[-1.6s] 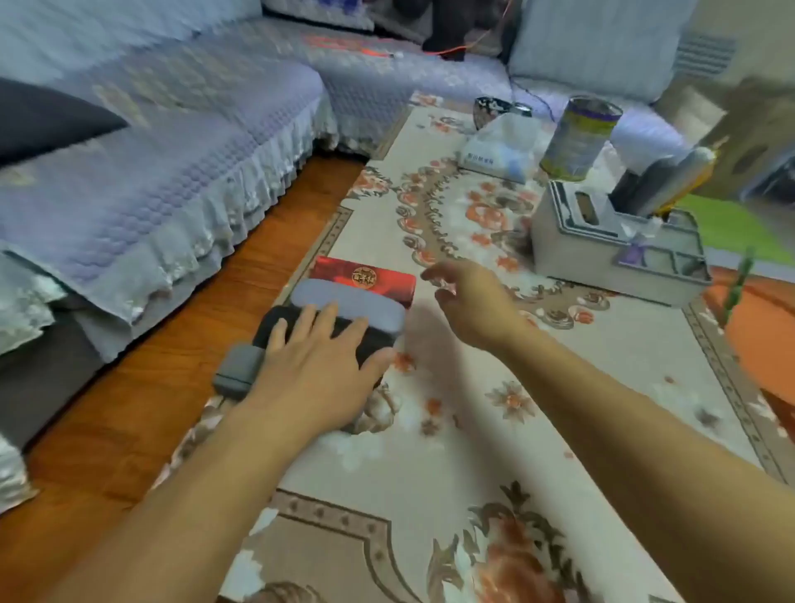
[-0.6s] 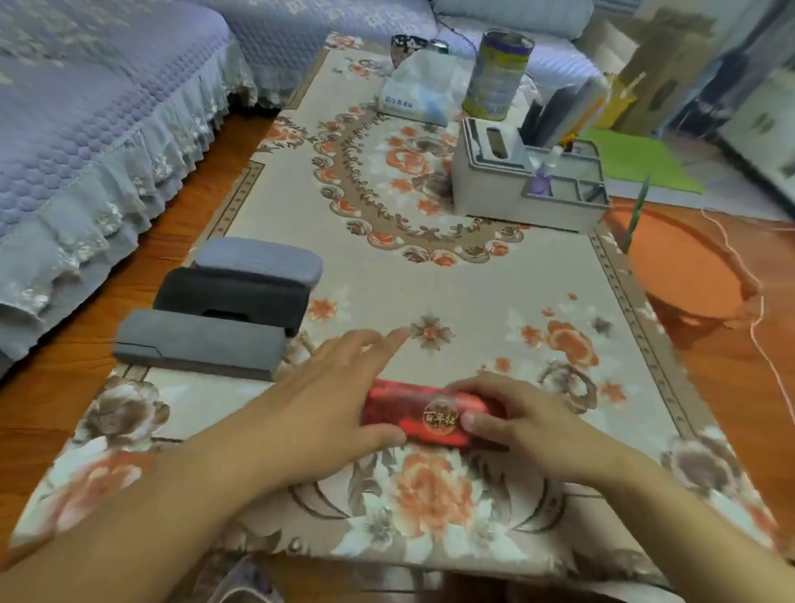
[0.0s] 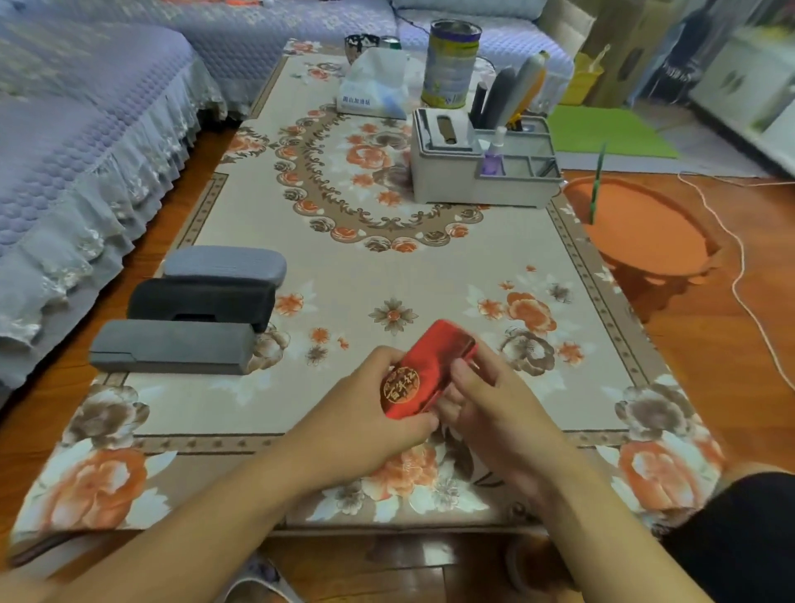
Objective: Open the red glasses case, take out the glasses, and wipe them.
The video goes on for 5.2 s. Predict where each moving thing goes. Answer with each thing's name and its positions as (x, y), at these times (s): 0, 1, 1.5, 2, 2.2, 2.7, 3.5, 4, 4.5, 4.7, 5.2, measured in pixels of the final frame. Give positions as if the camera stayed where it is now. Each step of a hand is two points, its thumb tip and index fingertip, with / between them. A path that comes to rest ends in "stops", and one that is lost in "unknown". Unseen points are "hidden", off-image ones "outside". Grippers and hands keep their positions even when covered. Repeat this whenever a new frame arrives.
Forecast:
red glasses case: (426, 369) (395, 411) (396, 416) (389, 413) (361, 390) (288, 338) (255, 343) (226, 347) (282, 349) stops
brown-framed glasses: hidden hidden (403, 412) (410, 408) (381, 386) (316, 345) (289, 337) (304, 309) (440, 322) (424, 306) (408, 380)
red cleaning cloth: hidden hidden (419, 378) (419, 378) (389, 370) (315, 361) (289, 344) stops
left hand: (442, 416)/(427, 366) (417, 374)/(429, 389) (393, 376)/(421, 365) (374, 354)/(400, 382) (354, 344)/(384, 373) (310, 301)/(314, 332) (263, 294)/(250, 306) (240, 296)/(253, 311) (406, 365)/(427, 363) (400, 365)/(420, 355) (371, 363)/(406, 358)
right hand: (445, 364)/(426, 336) (419, 345)/(383, 362) (430, 344)/(397, 355) (429, 341)/(389, 350) (420, 328)/(382, 342) (322, 383)/(330, 353) (303, 363)/(314, 375) (327, 343)/(330, 365) (438, 378)/(437, 391) (448, 371)/(443, 376) (498, 295)/(470, 329)

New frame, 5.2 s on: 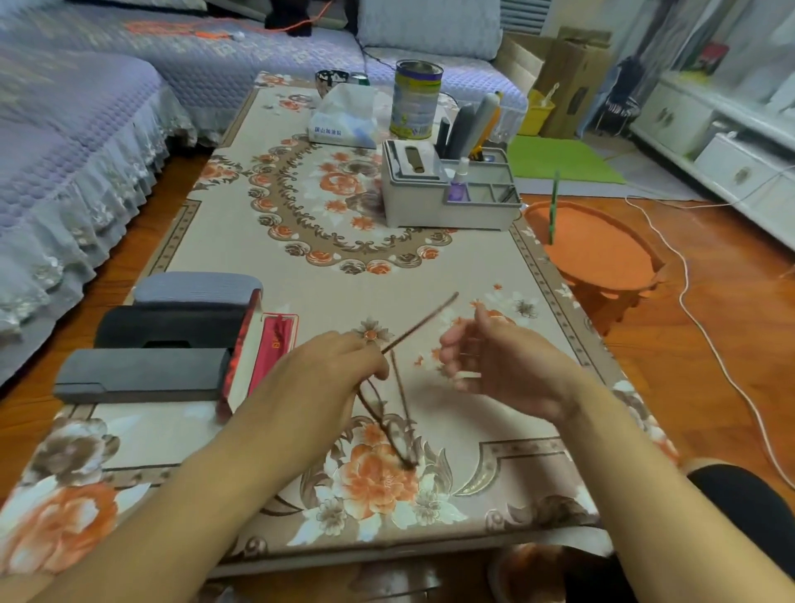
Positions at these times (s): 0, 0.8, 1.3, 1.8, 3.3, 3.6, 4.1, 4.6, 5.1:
brown-framed glasses: (386, 395) (424, 392) (456, 387) stops
red cleaning cloth: (272, 348) (272, 348) (272, 348) hidden (335, 407) (320, 367) (318, 406) (279, 363) (296, 408)
left hand: (350, 381)/(383, 374) (368, 375)/(397, 365) (410, 358)/(420, 353) (287, 314)/(301, 309) (322, 341)/(331, 332) (279, 361)/(286, 333) (326, 402)/(296, 301) (242, 349)/(239, 333) (265, 463)/(268, 451)
right hand: (467, 311)/(443, 344) (457, 409)/(456, 404) (502, 374)/(505, 364) (453, 333)/(442, 332) (318, 362)/(324, 346) (341, 344)/(331, 319) (313, 335)/(286, 272) (341, 297)/(323, 288) (374, 397)/(335, 395)

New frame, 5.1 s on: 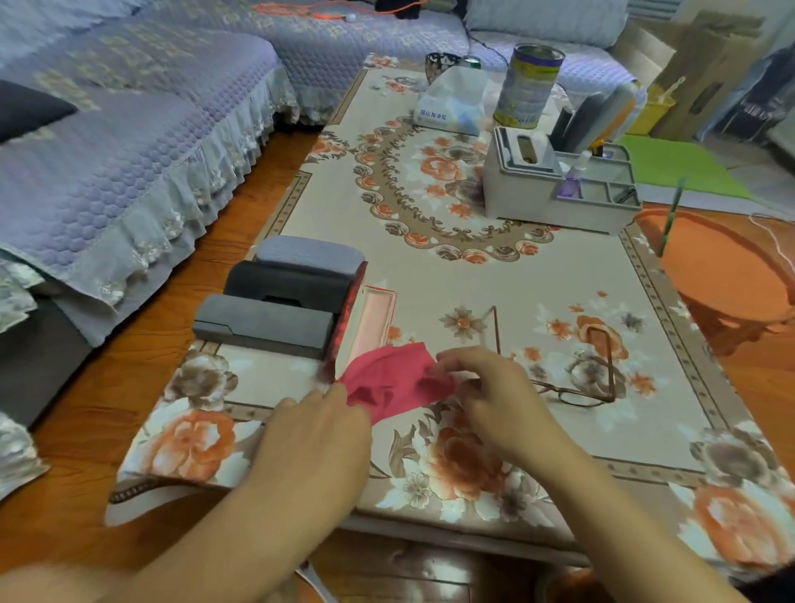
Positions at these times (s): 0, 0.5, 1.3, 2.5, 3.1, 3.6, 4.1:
brown-framed glasses: (559, 390) (559, 390) (559, 390) (559, 390) (559, 390) (561, 390) (491, 349)
red cleaning cloth: (394, 380) (364, 382) stops
purple spray bottle: (571, 182) (571, 182) (574, 172) (428, 349) (468, 312) outside outside
small clear bottle cap: hidden hidden (604, 131) (528, 263) hidden hidden hidden
left hand: (364, 426)/(365, 416) (456, 315)/(462, 316) (468, 297)/(473, 265) (456, 375)/(450, 361) (494, 349)/(480, 300) (613, 437)/(602, 417) (625, 376)/(616, 385)
right hand: (469, 384)/(432, 375) (556, 239)/(546, 234) (586, 143)/(586, 161) (526, 267)/(520, 258) (555, 262)/(544, 260) (793, 368)/(771, 327) outside/(775, 335)

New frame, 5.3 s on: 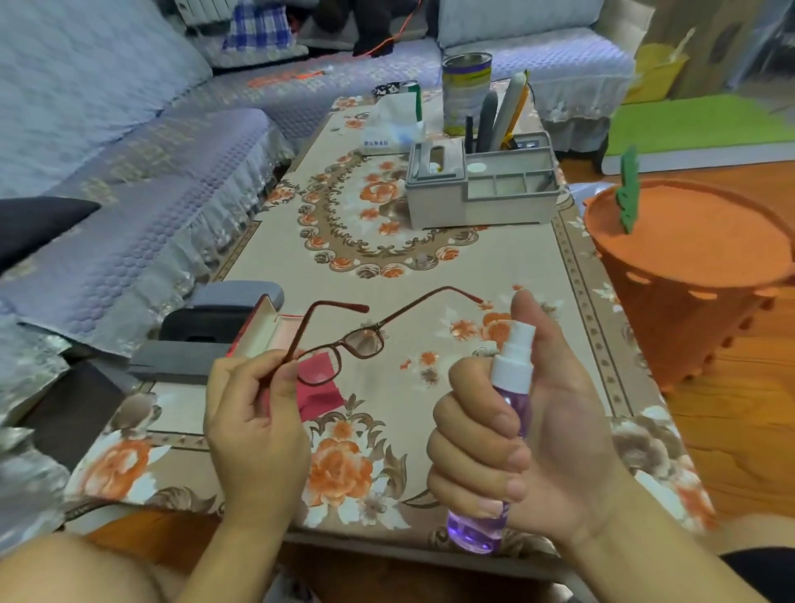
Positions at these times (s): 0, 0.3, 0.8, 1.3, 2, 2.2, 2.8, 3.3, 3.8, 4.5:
brown-framed glasses: (340, 346) (341, 350) (359, 350) (327, 341) (431, 237) (514, 211) (608, 212) (598, 214) (393, 300) (321, 315)
purple spray bottle: (494, 445) (479, 416) (475, 425) (489, 430) (529, 344) (578, 312) (710, 320) (759, 326) (574, 314) (517, 238)
left hand: (288, 361)/(290, 355) (286, 373)/(289, 359) (291, 375)/(289, 357) (259, 360)/(260, 353) (369, 241)/(377, 246) (455, 214)/(465, 216) (544, 220)/(555, 223) (539, 221)/(550, 227) (330, 279)/(341, 284) (243, 300)/(250, 294)
right hand: (496, 293)/(500, 422) (467, 318)/(444, 414) (449, 333)/(445, 413) (454, 332)/(455, 438) (552, 279)/(507, 356) (615, 243)/(562, 326) (775, 246)/(671, 334) outside/(713, 344) (560, 315)/(573, 286) (496, 251)/(516, 227)

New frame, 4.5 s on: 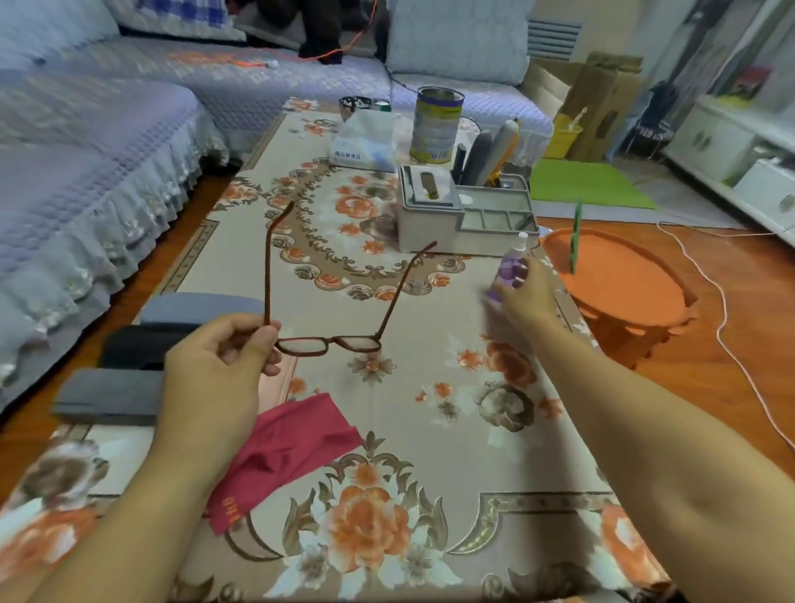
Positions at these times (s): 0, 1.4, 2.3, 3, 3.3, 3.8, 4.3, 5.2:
brown-framed glasses: (330, 342) (402, 408) (442, 437) (444, 431) (459, 462) (453, 458) (463, 442) (461, 473)
red cleaning cloth: (286, 450) (549, 376) (523, 393) (510, 340) (397, 453) (412, 490) (436, 408) (396, 485)
left hand: (266, 326)/(275, 319) (346, 353)/(360, 338) (387, 381)/(401, 368) (389, 379)/(403, 363) (391, 387)/(407, 376) (400, 392)/(412, 382) (402, 393)/(412, 378) (415, 406)/(428, 399)
right hand: (494, 283)/(510, 262) (529, 315)/(534, 334) (515, 305)/(528, 340) (523, 324)/(509, 317) (432, 436)/(410, 424) (411, 439)/(413, 447) (458, 370)/(424, 370) (413, 444)/(415, 457)

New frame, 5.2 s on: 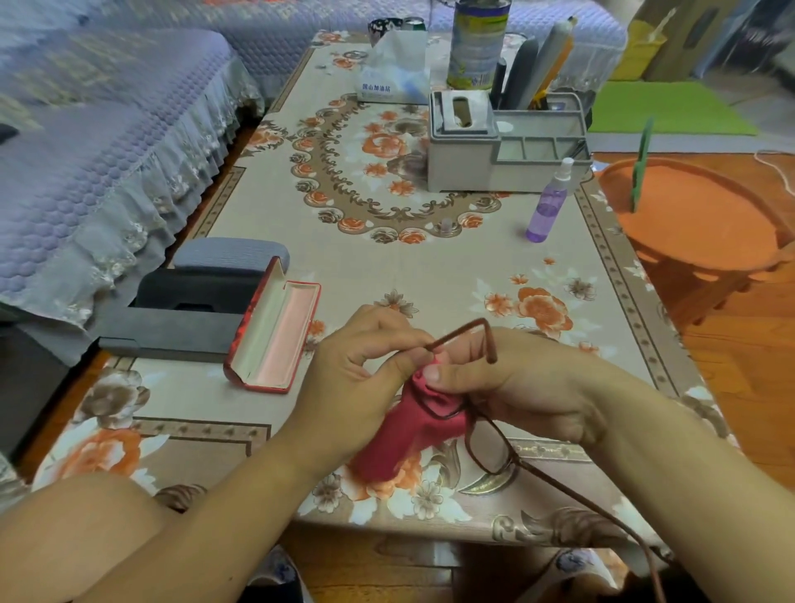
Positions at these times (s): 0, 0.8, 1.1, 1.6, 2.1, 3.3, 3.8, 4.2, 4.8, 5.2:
brown-framed glasses: (470, 415) (475, 422) (459, 429) (454, 424) (453, 422) (468, 414) (456, 414) (468, 411) (440, 348) (489, 404)
red cleaning cloth: (412, 425) (428, 439) (405, 423) (392, 433) (405, 433) (413, 416) (410, 409) (428, 422) (561, 284) (415, 380)
left hand: (422, 344)/(437, 339) (431, 361)/(436, 349) (424, 354)/(435, 346) (428, 346)/(434, 339) (431, 350)/(436, 342) (438, 351)/(449, 339) (419, 337)/(431, 332) (428, 345)/(441, 344) (379, 297)/(399, 298) (415, 334)/(427, 307)
right hand: (418, 383)/(419, 396) (409, 398)/(431, 393) (433, 424)/(413, 410) (425, 417)/(405, 399) (415, 419)/(410, 399) (412, 391)/(413, 382) (417, 375)/(401, 387) (409, 413)/(409, 391) (559, 251)/(547, 246) (434, 304)/(430, 293)

